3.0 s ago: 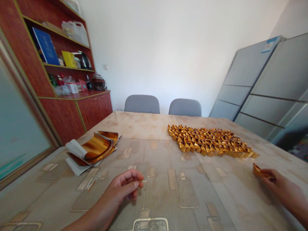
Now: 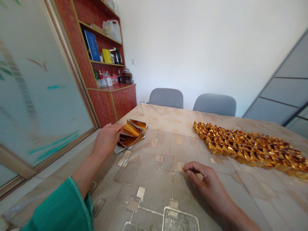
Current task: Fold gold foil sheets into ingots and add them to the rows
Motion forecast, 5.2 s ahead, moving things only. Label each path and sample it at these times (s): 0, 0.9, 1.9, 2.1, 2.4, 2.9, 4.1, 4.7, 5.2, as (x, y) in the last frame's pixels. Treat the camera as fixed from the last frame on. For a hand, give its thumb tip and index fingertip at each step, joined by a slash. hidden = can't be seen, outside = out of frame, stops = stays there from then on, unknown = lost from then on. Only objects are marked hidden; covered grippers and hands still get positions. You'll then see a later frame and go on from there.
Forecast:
gold foil sheet with white back: (128, 130) (132, 126) (174, 176) (175, 179) (185, 178) (183, 185) (179, 175) stops
left hand: (122, 131)/(126, 126) (124, 127)/(129, 127) (163, 173)/(163, 164) (163, 176)/(167, 155) (172, 181)/(178, 178) (167, 194)/(171, 190) (164, 173)/(167, 179) (173, 188)/(185, 184) (175, 189)/(185, 187)
right hand: (188, 170)/(185, 175) (187, 167)/(185, 170) (189, 190)/(178, 182) (190, 201)/(178, 194) (198, 181)/(188, 170) (200, 196)/(193, 194) (190, 174)/(198, 181) (190, 173)/(197, 176) (189, 195)/(183, 186)

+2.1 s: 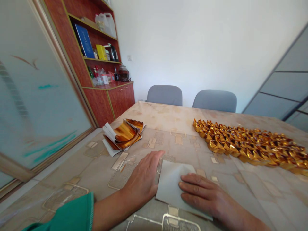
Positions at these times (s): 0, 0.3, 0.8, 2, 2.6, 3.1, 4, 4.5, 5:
gold foil sheet with white back: (174, 183) (185, 182) (183, 188) (179, 177) (180, 177) (180, 176) (176, 177) (177, 173) (177, 177)
left hand: (162, 178)/(166, 156) (171, 185)/(177, 181) (166, 198)/(170, 194) (163, 176)/(166, 182) (172, 192)/(185, 188) (174, 193)/(185, 190) (164, 186)/(161, 188) (166, 181)/(164, 184) (163, 183)/(161, 186)
right hand: (191, 206)/(178, 199) (199, 183)/(188, 172) (201, 201)/(194, 198) (190, 175)/(199, 183) (191, 174)/(198, 177) (190, 200)/(183, 190) (190, 186)/(189, 197) (177, 182)/(179, 192) (208, 190)/(210, 199)

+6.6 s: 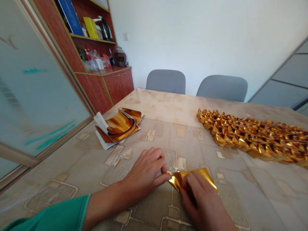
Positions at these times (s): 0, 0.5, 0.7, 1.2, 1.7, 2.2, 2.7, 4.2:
gold foil sheet with white back: (185, 176) (184, 176) (184, 175) (184, 176) (180, 179) (178, 179) (182, 184) (183, 210)
left hand: (170, 177)/(165, 175) (170, 179)/(165, 175) (170, 179)/(164, 175) (170, 179)/(163, 175) (167, 173)/(162, 171) (169, 202)/(184, 194) (163, 204)/(187, 198) (170, 205)/(180, 198)
right hand: (185, 186)/(183, 194) (181, 183)/(181, 190) (181, 184)/(180, 192) (181, 187)/(175, 188) (184, 188)/(177, 184) (184, 186)/(178, 183) (188, 189)/(180, 185) (179, 183)/(175, 181)

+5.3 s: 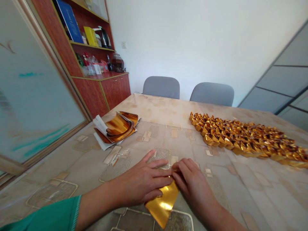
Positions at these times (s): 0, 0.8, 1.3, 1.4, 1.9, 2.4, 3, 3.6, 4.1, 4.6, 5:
gold foil sheet with white back: (165, 200) (165, 190) (164, 182) (164, 182) (162, 181) (161, 183) (163, 182) (160, 183) (167, 182) (166, 182) (171, 181)
left hand: (164, 193)/(173, 185) (160, 205)/(159, 204) (158, 207)/(157, 194) (154, 207)/(153, 194) (149, 188)/(145, 192) (151, 188)/(151, 188) (154, 201)/(162, 199) (153, 192)/(152, 194) (159, 184)/(162, 181) (163, 177)/(162, 184) (166, 179)/(163, 185)
right hand: (174, 173)/(173, 175) (172, 184)/(171, 185) (171, 190)/(169, 195) (170, 192)/(168, 196) (167, 188)/(167, 193) (168, 188)/(169, 190) (166, 191)/(168, 191) (165, 191)/(161, 187) (177, 173)/(175, 175) (173, 178)/(174, 188) (180, 183)/(176, 186)

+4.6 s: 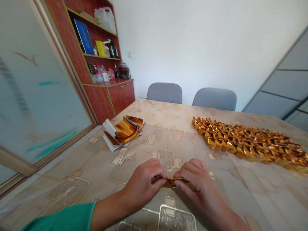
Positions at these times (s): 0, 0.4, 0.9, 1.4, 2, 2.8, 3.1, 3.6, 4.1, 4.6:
gold foil sheet with white back: (170, 182) (174, 180) (173, 192) (171, 186) (172, 185) (174, 185) (171, 187) (171, 186) (171, 189) (178, 175)
left hand: (167, 177)/(166, 184) (169, 178)/(167, 184) (171, 202)/(168, 200) (165, 195)/(167, 201) (164, 200)/(170, 198) (160, 205)/(174, 194) (157, 224)/(172, 195) (169, 188)/(166, 188) (171, 187)/(171, 184) (172, 171)/(169, 178)
right hand: (177, 178)/(178, 187) (183, 182)/(179, 185) (178, 201)/(177, 205) (177, 184)/(175, 190) (178, 181)/(177, 184) (174, 186)/(176, 185) (173, 188)/(175, 184) (177, 179)/(175, 182) (176, 180)/(176, 185) (193, 159)/(192, 163)

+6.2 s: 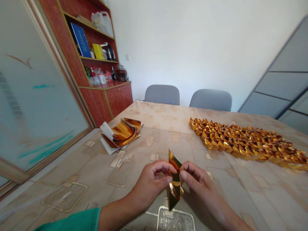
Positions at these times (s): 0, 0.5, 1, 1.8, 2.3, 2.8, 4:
gold foil sheet with white back: (174, 180) (177, 183) (172, 183) (175, 173) (170, 172) (171, 173) (171, 166)
left hand: (175, 179)/(176, 176) (177, 183)/(181, 172) (177, 175)/(173, 169) (175, 169)/(172, 163) (170, 167)/(160, 165) (171, 168)/(160, 165) (173, 169)/(165, 166)
right hand: (179, 175)/(180, 181) (183, 170)/(180, 176) (172, 180)/(179, 190) (176, 177)/(179, 184) (177, 185)/(166, 178) (178, 186)/(169, 181) (177, 177)/(179, 183)

